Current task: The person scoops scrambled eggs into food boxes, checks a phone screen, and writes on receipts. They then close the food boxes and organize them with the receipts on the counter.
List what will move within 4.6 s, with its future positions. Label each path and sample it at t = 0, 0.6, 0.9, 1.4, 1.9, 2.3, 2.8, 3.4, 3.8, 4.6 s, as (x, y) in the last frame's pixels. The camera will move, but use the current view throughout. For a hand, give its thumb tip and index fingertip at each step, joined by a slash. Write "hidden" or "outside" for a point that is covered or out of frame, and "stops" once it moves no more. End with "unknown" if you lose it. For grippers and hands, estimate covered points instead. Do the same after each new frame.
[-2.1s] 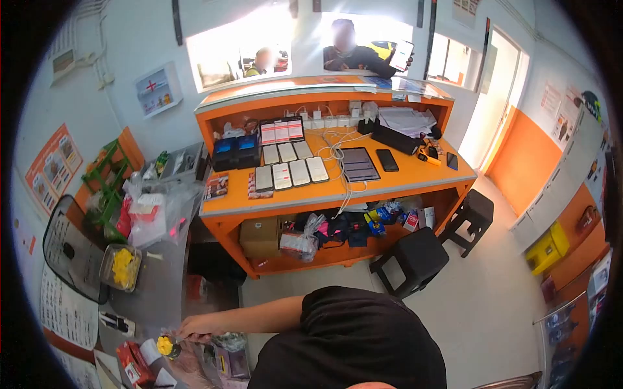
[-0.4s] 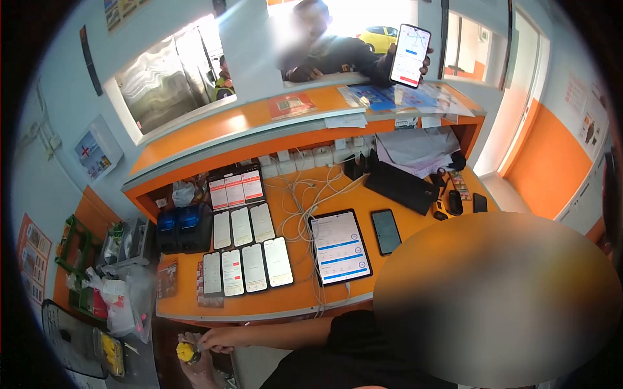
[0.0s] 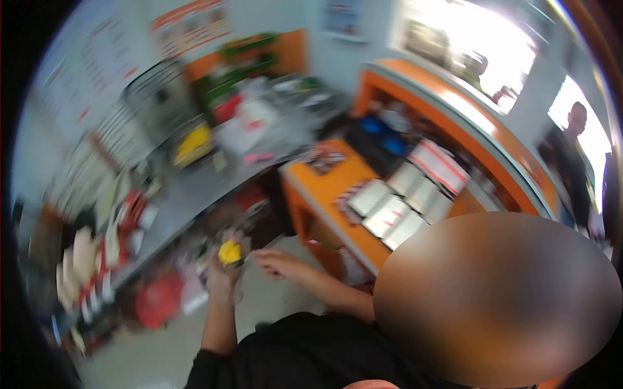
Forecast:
metal measuring scoop: (234, 255) (132, 289) (118, 287) (95, 262) (91, 241) (94, 249) (90, 244) (90, 248) (90, 248) (94, 251)
left hand: (224, 249)/(229, 236) (136, 297)/(136, 284) (123, 297)/(124, 285) (97, 304)/(97, 295) (82, 270)/(85, 268) (83, 271)/(85, 266) (89, 262)/(91, 262) (91, 260)/(92, 262) (88, 265)/(89, 263) (87, 266)/(88, 261)
right hand: (254, 261)/(246, 255) (140, 282)/(142, 285) (121, 277)/(125, 282) (96, 253)/(100, 257) (91, 239)/(95, 240) (95, 249)/(98, 248) (93, 244)/(94, 243) (92, 248)/(94, 247) (93, 249)/(94, 247) (97, 252)/(98, 250)

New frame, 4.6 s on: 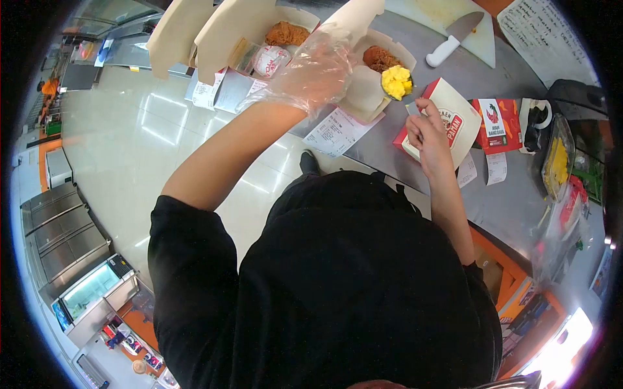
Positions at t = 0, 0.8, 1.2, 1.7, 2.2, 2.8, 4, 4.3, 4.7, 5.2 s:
metal measuring scoop: (398, 85) (370, 98) (386, 94) (380, 94) (503, 161) (575, 225) (575, 185) (569, 191) (567, 184) (566, 192)
left hand: (337, 78)/(345, 66) (332, 115)/(331, 107) (345, 105)/(344, 97) (343, 111)/(351, 103) (441, 131)/(452, 102) (543, 225)/(552, 220) (553, 164)/(562, 151) stops
right hand: (414, 114)/(412, 103) (391, 132)/(393, 124) (393, 132)/(397, 123) (391, 137)/(393, 126) (480, 189)/(480, 182) (562, 229)/(565, 223) (565, 194)/(565, 188) (561, 196)/(559, 190) (560, 195)/(559, 186) (564, 200)/(562, 193)

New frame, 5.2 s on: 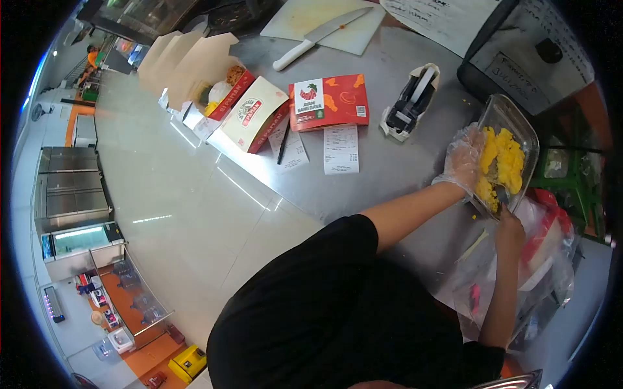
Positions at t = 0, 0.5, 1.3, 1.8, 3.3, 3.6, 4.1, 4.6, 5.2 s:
metal measuring scoop: (500, 196) (498, 170) (496, 187) (489, 187) (408, 161) (408, 161) hidden hidden hidden
long paper receipt: (290, 148) (290, 148) (290, 148) (290, 148) (290, 148) (290, 148) (290, 148) (296, 159) (374, 283)
black pen: (283, 142) (283, 142) (283, 142) (283, 142) (283, 142) (285, 143) (279, 138) (261, 150) hidden
left hand: (478, 155)/(482, 134) (475, 157)/(481, 134) (474, 157)/(481, 133) (476, 187)/(485, 157) (222, 129)/(222, 109) (219, 137)/(218, 117) (215, 154)/(211, 135) (254, 200)/(263, 184) (274, 187)/(284, 166)
right hand: (506, 216)/(504, 207) (502, 197)/(502, 185) (504, 207)/(502, 200) (488, 200)/(488, 196) (286, 188)/(284, 170) (284, 165)/(283, 150) (283, 160)/(279, 149) (288, 207)/(285, 187) (379, 321)/(384, 312)

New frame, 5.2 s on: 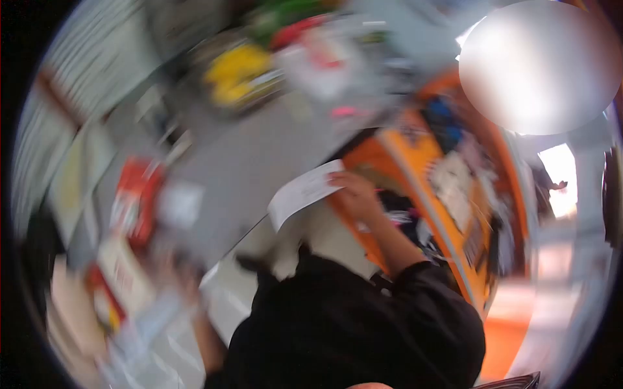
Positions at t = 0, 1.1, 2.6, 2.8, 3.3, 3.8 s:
long paper receipt: (304, 193) (549, 203) hidden hidden hidden hidden
left hand: (191, 269)/(174, 253) (464, 161)/(476, 148) (407, 198)/(412, 180) (372, 266)/(373, 250) (285, 373)/(266, 379) (276, 184)/(258, 164)
right hand: (343, 190)/(333, 183) (548, 214)/(548, 211) (548, 198)/(548, 191) (524, 172)/(521, 168) (330, 193)/(329, 189) (442, 140)/(440, 137)

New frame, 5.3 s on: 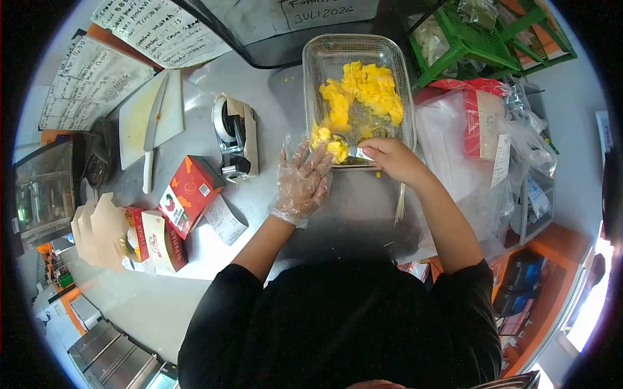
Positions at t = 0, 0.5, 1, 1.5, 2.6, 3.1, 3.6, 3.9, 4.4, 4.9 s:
metal measuring scoop: (338, 149) (344, 148) (340, 140) (342, 140) (353, 142) (381, 146) (364, 142) (341, 147) (390, 146) (263, 153)
left hand: (322, 179)/(331, 155) (326, 170)/(325, 138) (321, 164)/(320, 136) (333, 161)/(322, 129) (324, 162)/(322, 133) (332, 191)/(329, 162) (334, 198)/(339, 166) (327, 192)/(334, 162) (314, 215)/(320, 189) (133, 291)/(121, 292)
right hand: (363, 149)/(359, 150) (369, 146)/(362, 147) (363, 144)/(362, 138) (368, 135)/(361, 139) (377, 140)/(370, 141) (408, 153)/(405, 150) (363, 151)/(360, 143) (369, 148)/(360, 146) (423, 153)/(417, 149) (300, 186)/(297, 166)

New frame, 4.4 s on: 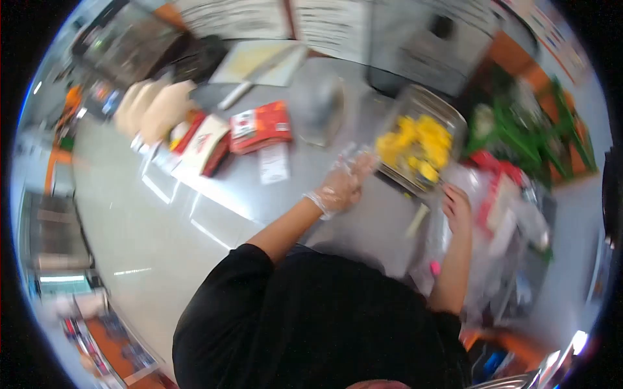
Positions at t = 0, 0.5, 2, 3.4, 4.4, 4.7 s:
metal measuring scoop: (427, 172) (312, 110) (105, 114) (125, 120) (168, 257) (294, 210)
left hand: (355, 183)/(374, 162) (146, 164)/(136, 156) (134, 131)/(136, 129) (122, 136)/(119, 129) (140, 171)/(139, 158) (178, 149)/(185, 129)
right hand: (448, 186)/(444, 184) (373, 139)/(373, 132) (114, 123)/(119, 119) (131, 139)/(132, 129) (189, 262)/(197, 262) (328, 236)/(331, 233)

